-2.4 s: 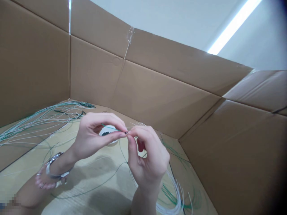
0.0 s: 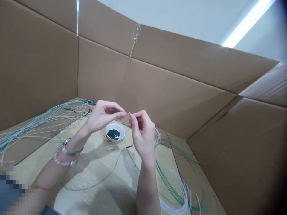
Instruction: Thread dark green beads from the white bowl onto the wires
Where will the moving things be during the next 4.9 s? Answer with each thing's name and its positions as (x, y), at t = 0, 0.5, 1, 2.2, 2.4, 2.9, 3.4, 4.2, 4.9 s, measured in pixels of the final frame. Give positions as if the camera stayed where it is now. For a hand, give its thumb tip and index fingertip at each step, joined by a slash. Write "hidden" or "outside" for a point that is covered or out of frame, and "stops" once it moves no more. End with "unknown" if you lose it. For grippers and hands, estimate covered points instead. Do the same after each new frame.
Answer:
green and white wire pair: (127, 147) (126, 146) (128, 147) (130, 151) (129, 151) (129, 151) (129, 151) (129, 151) (129, 156)
dark green bead: hidden hidden hidden (122, 129) (122, 128) (123, 129) (123, 129) (125, 131) (129, 133)
left hand: (129, 115)/(127, 115) (105, 128)/(103, 125) unknown
right hand: (131, 115)/(130, 121) (136, 115)/(136, 121) (141, 115)/(141, 122) (140, 140)/(140, 146) (140, 141)/(142, 147) (140, 141)/(142, 147) (140, 140)/(141, 147) (141, 139)/(142, 145) (137, 136)/(133, 137)

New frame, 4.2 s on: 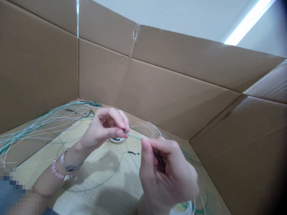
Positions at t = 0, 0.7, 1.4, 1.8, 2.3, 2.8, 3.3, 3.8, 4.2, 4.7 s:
green and white wire pair: (129, 152) (129, 157) (130, 158) (131, 160) (133, 162) (133, 162) (133, 162) (132, 160) (135, 161) (134, 161)
dark green bead: (124, 131) (129, 133) (131, 134) (131, 135) (131, 135) (132, 136) (132, 136) (132, 137) (133, 136) (132, 134)
left hand: (128, 136)/(122, 129) (132, 137)/(127, 132) (132, 136)/(131, 135) (133, 136)/(132, 137) (131, 136)/(132, 136) (131, 138)/(133, 136) (131, 136)/(132, 137) (134, 139)/(133, 140) (133, 136)/(133, 138) (132, 136)/(135, 134)
right hand: (142, 140)/(142, 145) (137, 136)/(133, 137) (139, 135)/(135, 137) (140, 137)/(135, 140) (140, 138)/(134, 139) (141, 139)/(135, 140) (143, 139)/(138, 146) (141, 140)/(137, 147) (141, 139)/(136, 145) (140, 137)/(136, 141)

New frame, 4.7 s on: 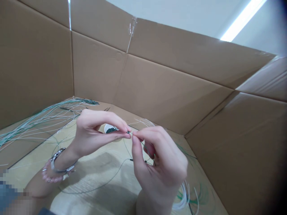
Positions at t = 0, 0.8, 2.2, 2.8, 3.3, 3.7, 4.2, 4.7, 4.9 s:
green and white wire pair: (131, 159) (130, 158) (126, 151) (131, 158) (123, 147) (123, 142) (126, 144) stops
dark green bead: (128, 132) (129, 127) hidden (133, 127) (124, 123) hidden hidden hidden hidden
left hand: (129, 134)/(131, 132) (126, 126)/(127, 127) (124, 118)/(125, 119) (116, 121)/(122, 105) (120, 115)/(112, 124) (121, 114)/(116, 124) (111, 113)/(105, 122) (102, 130)/(102, 128) (102, 132)/(99, 132)
right hand: (137, 135)/(133, 139) (132, 132)/(130, 130) (131, 125)/(131, 126) (133, 129)/(133, 130) (127, 126)/(124, 125) (128, 114)/(121, 112) (126, 117)/(123, 117) (126, 111)/(126, 120) (133, 108)/(128, 117)

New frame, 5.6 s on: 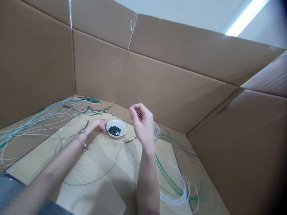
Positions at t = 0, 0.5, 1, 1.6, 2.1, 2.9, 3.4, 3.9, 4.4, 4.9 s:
green and white wire pair: (128, 142) (127, 141) (127, 141) (129, 143) (128, 143) (129, 144) (128, 145) (130, 147) (129, 148) (127, 148)
dark green bead: hidden hidden (116, 102) (115, 112) (116, 116) (117, 118) (120, 121) (126, 123) (126, 123) (128, 124)
left hand: (109, 133)/(107, 132) (110, 132)/(108, 131) (115, 104)/(115, 103) (118, 112)/(113, 114) (117, 116)/(113, 117) (119, 121)/(115, 117) (122, 128)/(116, 118) (129, 126)/(124, 116) (127, 123)/(122, 116) (126, 125)/(126, 118)
right hand: (131, 107)/(130, 112) (134, 106)/(128, 105) (135, 116)/(134, 115) (140, 128)/(138, 132) (140, 129)/(138, 133) (140, 130)/(137, 136) (142, 128)/(139, 136) (135, 127)/(134, 128) (134, 125)/(132, 126) (134, 125)/(129, 128)

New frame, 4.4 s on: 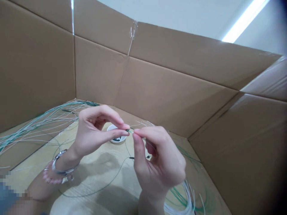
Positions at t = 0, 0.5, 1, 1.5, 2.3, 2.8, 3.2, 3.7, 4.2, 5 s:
green and white wire pair: (131, 158) (129, 158) (129, 157) (129, 157) (129, 156) (123, 150) (127, 134) (131, 119) (124, 110) (125, 107)
dark green bead: (127, 130) (129, 132) (130, 132) (128, 128) hidden hidden hidden hidden (171, 121) (146, 142)
left hand: (128, 131)/(123, 124) (128, 133)/(127, 125) (127, 133)/(128, 126) (127, 130)/(128, 118) (127, 128)/(125, 120) (105, 98)/(93, 95) (128, 130)/(132, 130) (125, 120)/(118, 128) (117, 110)/(112, 118) (121, 107)/(114, 117)
right hand: (136, 132)/(134, 134) (136, 132)/(130, 137) (136, 133)/(131, 137) (137, 134)/(128, 131) (131, 131)/(129, 128) (128, 126)/(129, 128) (163, 109)/(162, 111) (182, 118)/(176, 117) (184, 121)/(171, 110) (116, 118)/(121, 106)

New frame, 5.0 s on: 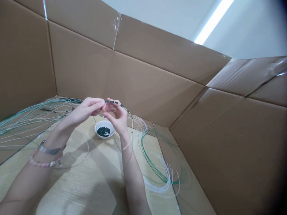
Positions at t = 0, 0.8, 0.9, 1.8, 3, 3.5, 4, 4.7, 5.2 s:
green and white wire pair: (111, 102) (114, 114) (113, 114) (110, 114) (107, 107) (111, 106) (108, 102) (117, 115) (119, 119)
dark green bead: (132, 133) (110, 175) (106, 181) (96, 170) hidden hidden hidden hidden hidden
left hand: (106, 102)/(100, 112) (105, 106)/(91, 112) (105, 106)/(91, 112) (102, 100)/(89, 110) (99, 108)/(97, 115) (103, 105)/(103, 114) (100, 100)/(98, 111) (110, 109)/(96, 120) (102, 105)/(85, 115)
right hand: (102, 113)/(107, 101) (109, 112)/(110, 112) (110, 112)/(110, 114) (109, 113)/(108, 114) (132, 101)/(127, 98) (120, 107)/(121, 105) (119, 109)/(122, 101) (107, 115)/(110, 113) (110, 115)/(112, 116)

